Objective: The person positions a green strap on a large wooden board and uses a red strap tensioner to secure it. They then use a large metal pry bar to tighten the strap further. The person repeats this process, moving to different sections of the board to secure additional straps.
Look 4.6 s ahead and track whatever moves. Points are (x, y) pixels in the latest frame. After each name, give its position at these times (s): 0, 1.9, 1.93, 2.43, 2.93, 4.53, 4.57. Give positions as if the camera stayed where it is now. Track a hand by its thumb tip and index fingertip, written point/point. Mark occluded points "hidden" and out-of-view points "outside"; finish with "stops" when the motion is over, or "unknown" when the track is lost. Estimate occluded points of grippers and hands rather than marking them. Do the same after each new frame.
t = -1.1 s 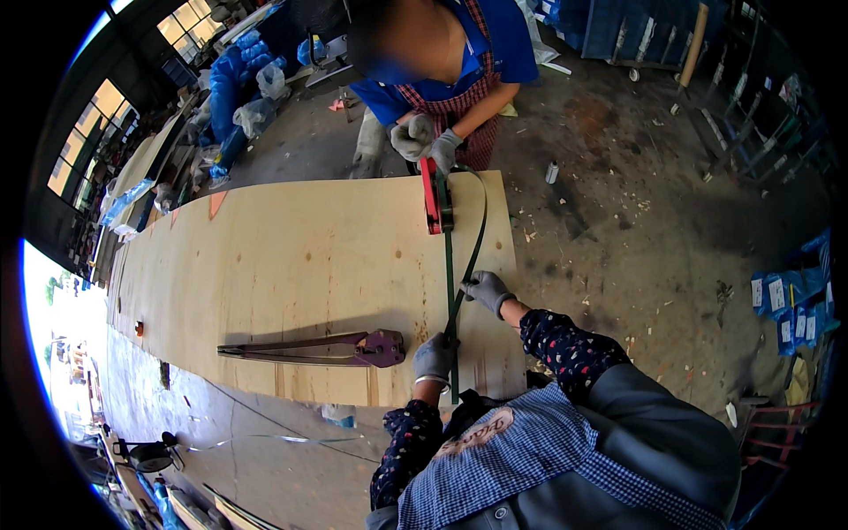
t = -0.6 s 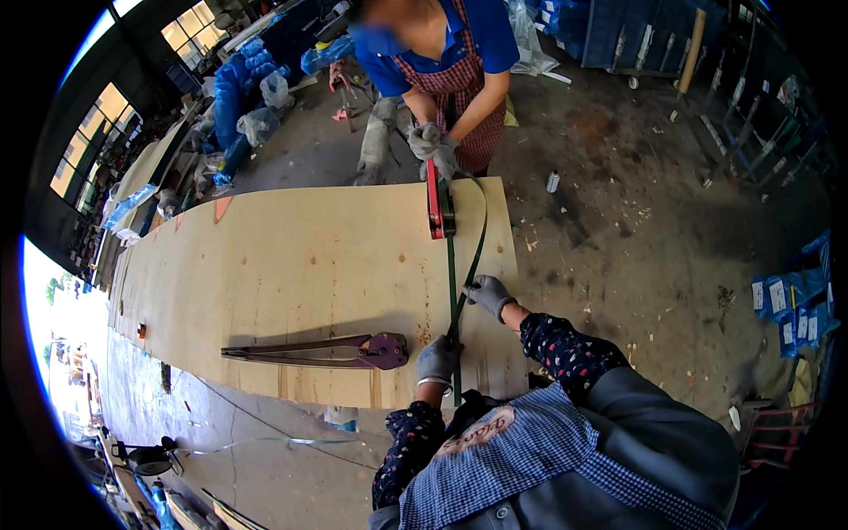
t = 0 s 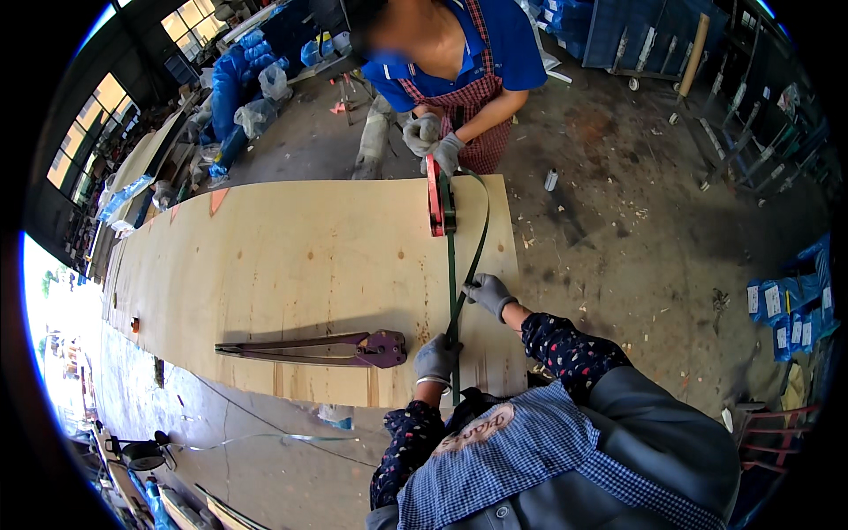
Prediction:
green plastic strap: (453, 302) (449, 320) stops
long green plastic strap: (485, 228) (252, 257) stops
left hand: (461, 345)/(446, 346) (537, 428)/(527, 425) (541, 425)/(530, 423) (574, 407)/(567, 406) (579, 400)/(573, 398) (584, 394)/(579, 396) (584, 394)/(578, 396)
right hand: (463, 289)/(468, 291) (550, 433)/(541, 431) (553, 433)/(544, 432) (562, 430)/(550, 428) (553, 416)/(541, 415) (588, 406)/(576, 402) (592, 404)/(581, 401)

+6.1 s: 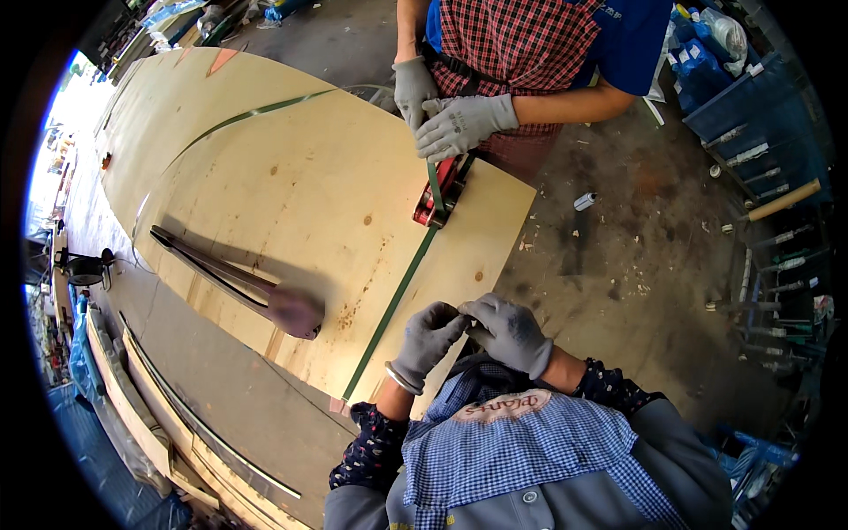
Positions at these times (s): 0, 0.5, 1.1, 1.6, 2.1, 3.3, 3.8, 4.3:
purple long-handled strap crimper: (245, 285) (245, 285) (245, 285) (245, 285) (245, 285) (255, 314) (403, 330) (635, 322)
green plastic strap: (391, 311) (420, 261) (427, 251) (425, 249) (424, 246) (429, 301) stops
small metal strap seal: (466, 319) (438, 254) (434, 251) (427, 250) (426, 250) hidden hidden hidden
left hand: (466, 318)/(463, 321) (423, 266)/(414, 257) (427, 262)/(422, 257) (425, 254)/(421, 258) (425, 255)/(419, 259) (266, 302)/(250, 292) (268, 326)/(264, 320) (191, 286)/(247, 304)
right hand: (472, 328)/(467, 309) (438, 265)/(438, 249) (434, 259)/(442, 244) (435, 253)/(436, 245) (434, 249)/(436, 248) (454, 310)/(446, 297) (313, 371)/(315, 347) (603, 321)/(576, 309)

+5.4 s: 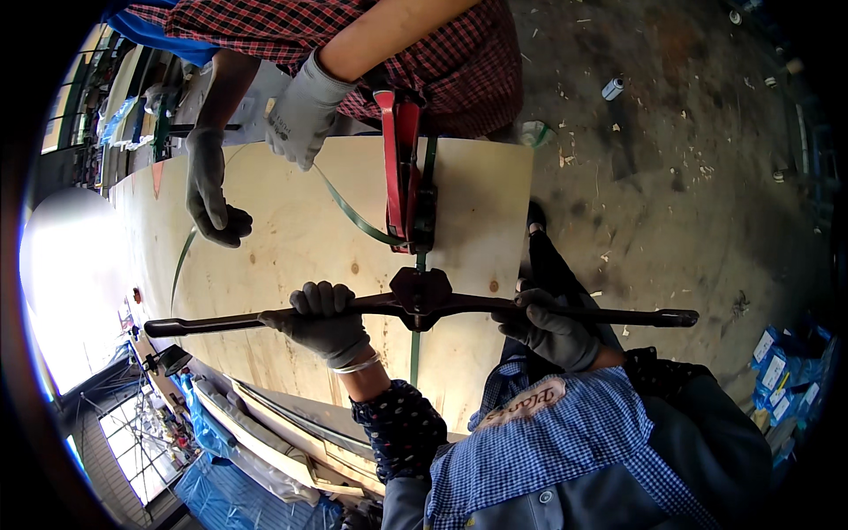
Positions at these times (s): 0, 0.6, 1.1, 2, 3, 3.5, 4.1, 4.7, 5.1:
purple long-handled strap crimper: (420, 302) (416, 292) (414, 318) (354, 377) (273, 480) (265, 473) (249, 451) (308, 477) (424, 299)
left hand: (258, 316)/(309, 320) (270, 284)/(310, 290) (212, 304)/(240, 299) (196, 260)/(203, 267) (128, 415)/(118, 316) (197, 419)/(146, 356) (219, 349)/(185, 360) (179, 350)/(196, 344) (301, 316)/(326, 325)
right hand: (533, 309)/(519, 302) (544, 310)/(529, 299) (723, 368)/(709, 340) (739, 440)/(753, 406) (132, 479)/(102, 437) (134, 469)/(122, 430) (140, 475)/(117, 436) unknown

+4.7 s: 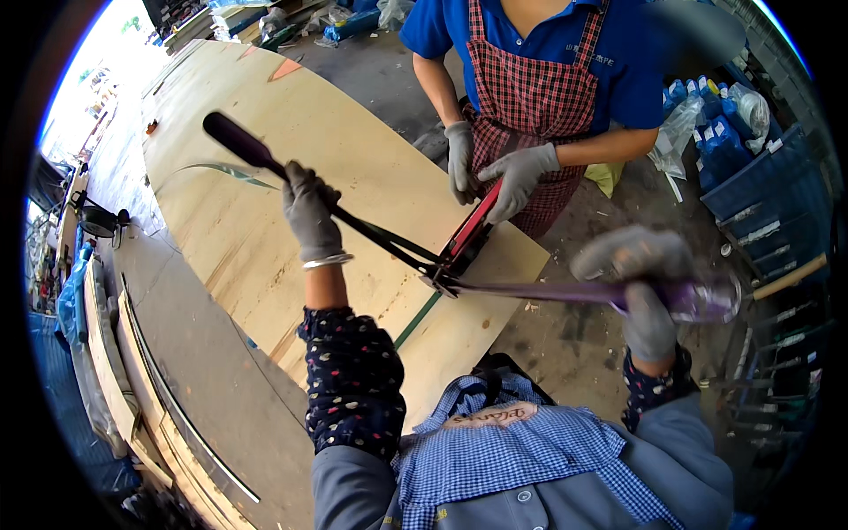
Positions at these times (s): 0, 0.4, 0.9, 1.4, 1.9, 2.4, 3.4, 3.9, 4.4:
purple long-handled strap crimper: (441, 278) (439, 300) (380, 393) (338, 524) (245, 516) (179, 470) (106, 281) (114, 249) (116, 198)
long green plastic strap: (245, 176) (245, 176) (245, 176) (245, 176) (245, 176) (245, 176) (245, 176) (233, 226) (167, 153)
left hand: (294, 165)/(310, 177) (341, 251)/(353, 271) (261, 413)/(283, 430) (251, 523)/outside (213, 511)/(228, 520) (166, 464)/(178, 475) (119, 304)/(121, 301) (113, 264)/(116, 264) (115, 215)/(120, 210)
right hand: (631, 295)/(625, 262) (572, 366)/(565, 363) (556, 390)/(548, 395) (482, 498)/(470, 501) (292, 508)/(296, 511) (179, 445)/(192, 454) (87, 275)/(93, 273) (182, 206)/(179, 198) (161, 163)/(163, 163)

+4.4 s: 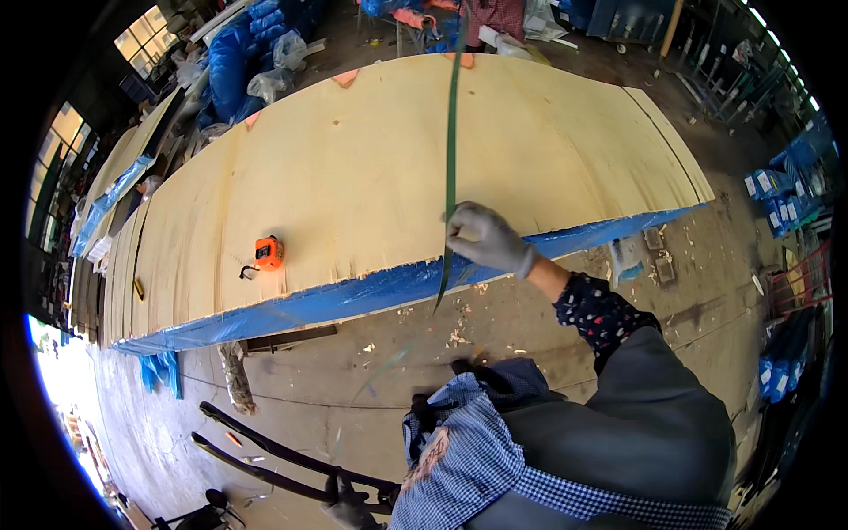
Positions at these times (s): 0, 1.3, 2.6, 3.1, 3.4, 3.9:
purple long-handled strap crimper: (305, 470) (167, 355) (202, 195) (247, 196) (249, 199) (246, 209)
long green plastic strap: (450, 212) (477, 169) stops
left hand: (346, 485)/(334, 472) (89, 295)/(100, 293) (195, 165)/(194, 181) (267, 196)/(255, 196) (271, 201)/(260, 199) (275, 214)/(264, 196)
right hand: (451, 237)/(456, 233) (408, 208)/(418, 187) (405, 213)/(413, 193) (419, 214)/(433, 188) stops

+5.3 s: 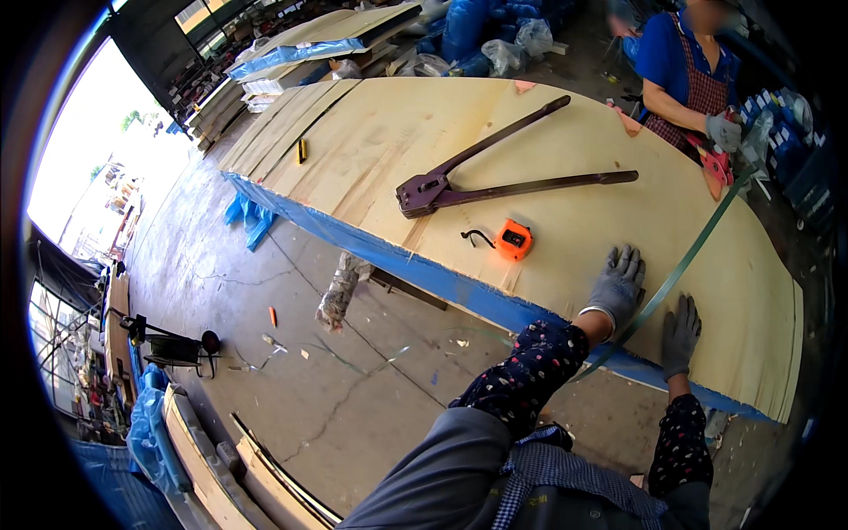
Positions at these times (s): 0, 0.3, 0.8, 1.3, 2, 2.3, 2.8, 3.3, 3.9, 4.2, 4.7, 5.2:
left hand: (643, 290)/(640, 260) (643, 291)/(641, 262) (636, 283)/(633, 256) (634, 286)/(628, 258) (630, 282)/(624, 255) stops
right hand: (671, 314)/(685, 295) (672, 315)/(686, 296) (666, 312)/(681, 297) (665, 326)/(667, 314) (649, 345)/(651, 337) (637, 338)/(643, 337) (637, 345)/(643, 337) (636, 344)/(637, 339) stops

